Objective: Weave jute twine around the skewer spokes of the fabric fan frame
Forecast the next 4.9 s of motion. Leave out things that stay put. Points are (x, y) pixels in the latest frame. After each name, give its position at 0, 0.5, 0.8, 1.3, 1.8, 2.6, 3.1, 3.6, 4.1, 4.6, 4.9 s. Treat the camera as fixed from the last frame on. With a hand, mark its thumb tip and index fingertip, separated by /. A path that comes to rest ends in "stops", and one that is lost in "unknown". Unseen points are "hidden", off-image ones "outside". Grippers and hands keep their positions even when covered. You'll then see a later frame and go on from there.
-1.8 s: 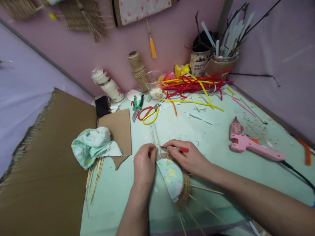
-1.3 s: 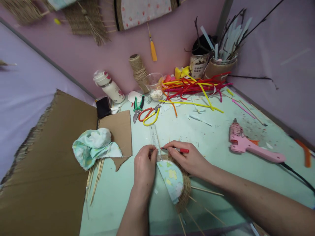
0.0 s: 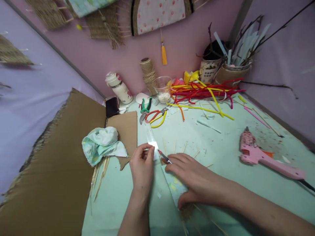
clear plastic ruler: (152, 144) (158, 146) stops
red pen: (167, 159) (175, 163) (176, 163) (175, 164) (181, 153) (180, 154) stops
left hand: (152, 147)/(151, 146) (157, 150)/(157, 149) (156, 150)/(157, 149) (157, 151)/(158, 150) (157, 151)/(159, 151) (158, 151)/(159, 151) (158, 151)/(159, 151) (159, 153)/(160, 152) stops
right hand: (176, 207)/(165, 173) (174, 199)/(164, 160) (175, 198)/(164, 160) (175, 198)/(164, 160) (176, 155)/(169, 149) (175, 153)/(169, 152) (175, 152)/(169, 152) (177, 153)/(170, 153) stops

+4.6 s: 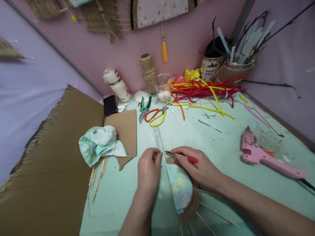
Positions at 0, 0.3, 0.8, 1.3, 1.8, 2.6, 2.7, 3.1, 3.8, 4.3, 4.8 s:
clear plastic ruler: (159, 146) (159, 145) (159, 145) (159, 145) (160, 145) (159, 145) (160, 145) (159, 145) (159, 146) (136, 132) (130, 140)
red pen: (182, 156) (182, 156) (182, 156) (182, 156) (182, 156) (182, 156) (182, 156) (183, 155) (185, 153) (202, 142) (178, 178)
left hand: (160, 153)/(161, 153) (160, 152)/(161, 153) (160, 153)/(160, 153) (159, 153)/(161, 153) (159, 153)/(161, 153) (160, 153)/(161, 153) (160, 153)/(161, 153) (159, 153)/(160, 153) (160, 153)/(160, 153) (146, 149)/(145, 148) (139, 150)/(137, 148)
right hand: (177, 155)/(170, 154) (177, 155)/(170, 154) (178, 155)/(171, 154) (177, 155)/(170, 154) (178, 154)/(170, 154) (177, 154)/(170, 154) (177, 155)/(170, 154) (178, 153)/(171, 153) (180, 151)/(173, 151) (193, 142)/(185, 137) (173, 209)/(174, 197)

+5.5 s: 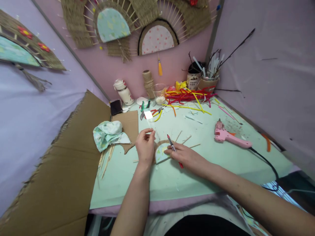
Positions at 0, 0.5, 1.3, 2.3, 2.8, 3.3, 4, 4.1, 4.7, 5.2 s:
clear plastic ruler: (151, 124) (156, 132) (158, 132) stops
red pen: (175, 151) (175, 152) (177, 151) (176, 132) (177, 131) (176, 132) stops
left hand: (153, 131)/(153, 130) (158, 135)/(159, 134) stops
right hand: (173, 155)/(164, 155) (174, 157)/(164, 156) (176, 155)/(165, 153) (173, 131)/(171, 130) (174, 130)/(170, 132) (173, 130)/(170, 133) stops

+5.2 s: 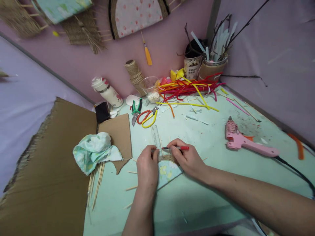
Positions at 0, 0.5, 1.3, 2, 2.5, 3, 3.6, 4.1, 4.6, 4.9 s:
red pen: (176, 148) (175, 148) (175, 148) (176, 148) (176, 148) (175, 148) (184, 161) (178, 169) stops
right hand: (172, 147)/(169, 150) (172, 147)/(168, 150) (171, 146)/(168, 149) (172, 147)/(169, 150) (172, 146)/(169, 149) (172, 146)/(169, 150) (174, 169)/(171, 165) (174, 173)/(166, 171) unknown

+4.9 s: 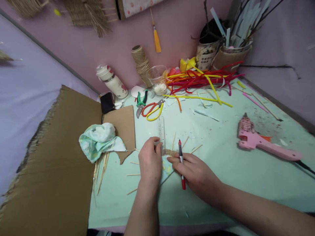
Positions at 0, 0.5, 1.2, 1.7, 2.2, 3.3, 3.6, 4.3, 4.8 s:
red pen: (182, 164) (182, 164) (188, 157) (182, 150) stops
right hand: (178, 168)/(168, 166) (178, 168)/(170, 167) (178, 162)/(170, 156) (176, 147)/(171, 148) stops

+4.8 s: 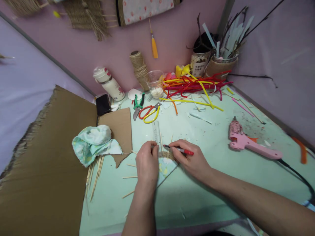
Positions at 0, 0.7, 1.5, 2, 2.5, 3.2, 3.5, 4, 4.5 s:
red pen: (179, 149) (187, 150) (183, 159) (178, 157) (176, 156) (177, 157) (177, 157) (182, 145) (178, 146)
left hand: (156, 146)/(157, 146) (152, 143)/(152, 140) (159, 144)/(161, 141) (154, 143)/(156, 140) (153, 143)/(154, 140) (156, 142)/(158, 141) stops
right hand: (174, 148)/(169, 149) (174, 161)/(176, 158) (177, 164)/(172, 165) (176, 160)/(171, 165) (174, 160)/(167, 162) (174, 161)/(165, 162) (174, 162)/(164, 160) (177, 143)/(169, 143) (172, 144)/(167, 147)

